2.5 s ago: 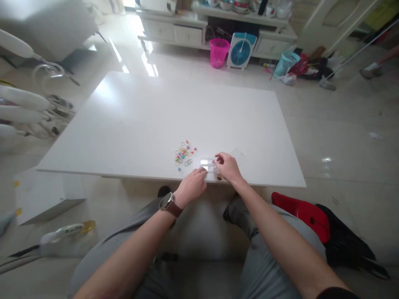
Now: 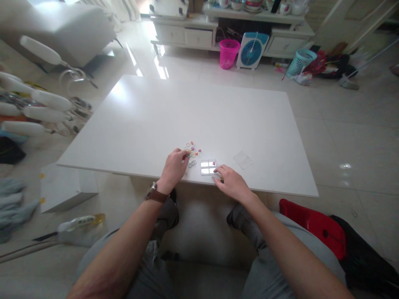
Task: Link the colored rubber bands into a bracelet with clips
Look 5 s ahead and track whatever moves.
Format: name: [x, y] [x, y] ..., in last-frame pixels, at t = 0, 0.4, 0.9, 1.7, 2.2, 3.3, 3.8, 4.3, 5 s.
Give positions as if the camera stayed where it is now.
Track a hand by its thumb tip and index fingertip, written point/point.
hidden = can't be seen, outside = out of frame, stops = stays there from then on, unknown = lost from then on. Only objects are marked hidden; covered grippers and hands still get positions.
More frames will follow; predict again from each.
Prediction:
green push pin: hidden [197, 156] [217, 167] [206, 168] [211, 165] [217, 166] [214, 166] [217, 165] [210, 162]
left hand: [187, 157]/[191, 156] [196, 159]/[198, 159] [222, 169]/[219, 173] [209, 166]/[208, 171] [213, 165]/[212, 168] [208, 161]/[207, 159] [206, 166]/[210, 166] [203, 173]/[207, 172] [183, 168]/[188, 164]
right hand: [216, 178]/[214, 174] [217, 177]/[214, 173] [219, 171]/[216, 172] [208, 171]/[208, 173] [211, 168]/[212, 169] [216, 162]/[217, 167] [213, 160]/[215, 161] [218, 167]/[216, 165] [212, 171]/[209, 166]

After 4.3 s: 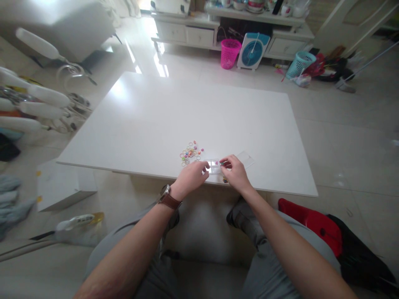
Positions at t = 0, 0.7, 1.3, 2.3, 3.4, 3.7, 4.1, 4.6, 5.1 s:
green push pin: [221, 164] [214, 162] stops
left hand: [207, 172]/[211, 171] [187, 167]/[191, 163] [183, 162]/[189, 162] [218, 166]/[215, 163] [215, 167]/[212, 164] [214, 166]/[212, 160] [217, 166]/[210, 160] [216, 166]/[209, 161] [197, 158]/[196, 156]
right hand: [222, 166]/[220, 165] [215, 171]/[212, 166] [220, 171]/[216, 167] [215, 169]/[212, 166] [215, 166]/[212, 166] [215, 166]/[213, 165] [217, 169]/[215, 168] [215, 168]/[212, 169] [220, 166]/[219, 165]

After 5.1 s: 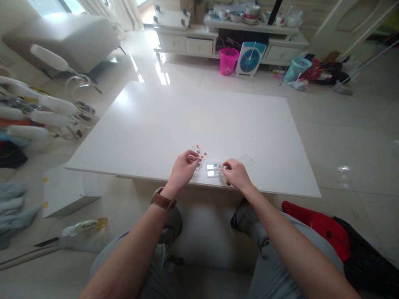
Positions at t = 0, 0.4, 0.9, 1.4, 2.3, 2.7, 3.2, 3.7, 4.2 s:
left hand: [201, 161]/[200, 159] [189, 164]/[191, 162] [189, 171]/[193, 166] [189, 167]/[193, 169] [217, 171]/[209, 165] [216, 168]/[208, 163] [219, 168]/[212, 165] [194, 172]/[196, 169] [189, 174]/[190, 169]
right hand: [223, 168]/[222, 168] [220, 166]/[218, 166] [220, 166]/[218, 167] [229, 169]/[226, 169] [216, 171]/[209, 168] [214, 168]/[213, 167] [218, 169]/[216, 170] [221, 167]/[219, 168] [220, 165]/[219, 165]

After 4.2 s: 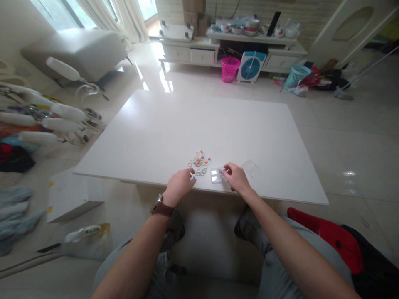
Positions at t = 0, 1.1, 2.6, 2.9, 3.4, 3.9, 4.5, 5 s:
left hand: [193, 179]/[194, 174] [198, 174]/[202, 168] [197, 175]/[200, 173] [197, 175]/[200, 175] [198, 176]/[200, 174] [202, 180]/[203, 176] [200, 180]/[202, 176] [194, 173]/[198, 173]
right hand: [224, 171]/[222, 170] [234, 175]/[230, 175] [230, 178]/[227, 179] [229, 178]/[227, 179] [230, 178]/[227, 179] [229, 184]/[225, 171] [228, 183]/[223, 170] [228, 182]/[221, 170]

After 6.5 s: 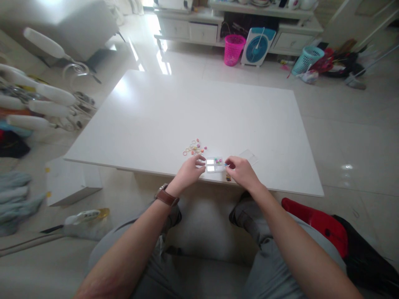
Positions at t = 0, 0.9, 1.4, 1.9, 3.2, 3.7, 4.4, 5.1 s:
blue push pin: hidden [187, 168] [192, 166] [206, 166] [218, 160] stops
left hand: [205, 169]/[206, 163] [179, 165]/[183, 164] [187, 170]/[193, 166] [205, 173]/[207, 168] [199, 174]/[200, 174] [189, 175]/[190, 173] [193, 162]/[198, 159] [193, 159]/[196, 160]
right hand: [227, 167]/[224, 167] [221, 161]/[219, 161] [222, 170]/[219, 170] [227, 172]/[225, 172] [217, 163]/[216, 163] [220, 162]/[219, 161] [222, 167]/[220, 167] [223, 176]/[220, 174]

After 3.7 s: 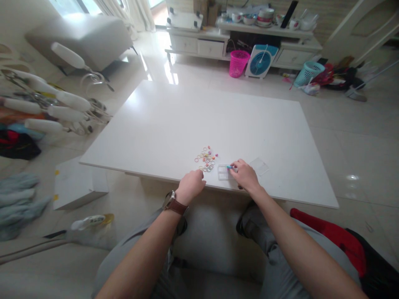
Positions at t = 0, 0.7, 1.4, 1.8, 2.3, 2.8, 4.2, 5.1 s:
red push pin: hidden hidden hidden hidden hidden hidden [205, 164] [237, 172]
left hand: [202, 181]/[202, 179] [205, 168]/[210, 166] [205, 166]/[208, 167] [205, 163]/[206, 163] [197, 160]/[199, 157] [202, 161]/[203, 161] [204, 164]/[206, 164] [239, 172]/[232, 167]
right hand: [232, 169]/[230, 168] [237, 175]/[234, 174] [236, 184]/[234, 181] [234, 184]/[231, 181] [232, 185]/[230, 184] [231, 187]/[230, 186] [239, 190]/[236, 187] [235, 173]/[232, 173]

